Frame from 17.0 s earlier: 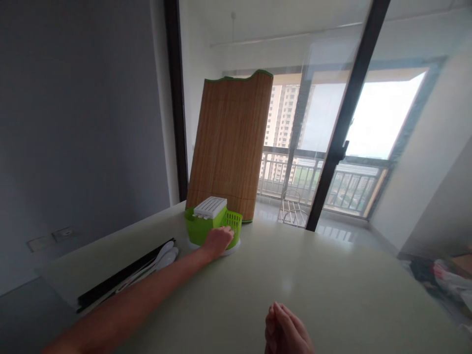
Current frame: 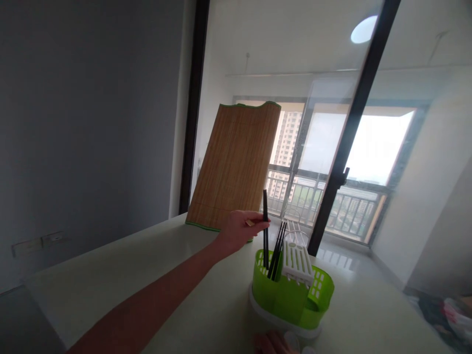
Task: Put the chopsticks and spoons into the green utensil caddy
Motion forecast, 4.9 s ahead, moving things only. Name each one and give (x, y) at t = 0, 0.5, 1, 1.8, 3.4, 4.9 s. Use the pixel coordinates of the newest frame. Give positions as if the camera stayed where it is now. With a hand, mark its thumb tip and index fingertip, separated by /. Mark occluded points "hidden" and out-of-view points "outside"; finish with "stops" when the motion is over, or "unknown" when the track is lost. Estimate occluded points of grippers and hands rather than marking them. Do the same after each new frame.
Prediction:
pair of black chopsticks: (265, 231) (272, 250) stops
white plastic spoon: hidden hidden hidden (280, 335) (266, 254) (270, 255)
white plastic spoon: hidden hidden hidden outside hidden (267, 327)
left hand: (269, 227)/(270, 224) (277, 243)/(275, 244) (271, 240)/(271, 236) (280, 306)/(276, 310) (266, 244)/(264, 238) (267, 308)/(266, 309)

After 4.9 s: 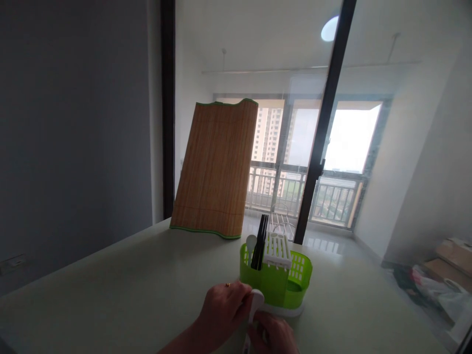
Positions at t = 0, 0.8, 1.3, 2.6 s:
white plastic spoon: (252, 315) (246, 248) (245, 250) (237, 229)
left hand: (250, 296)/(249, 297) (248, 235)/(245, 240) (248, 241)/(243, 246) (229, 216)/(224, 218)

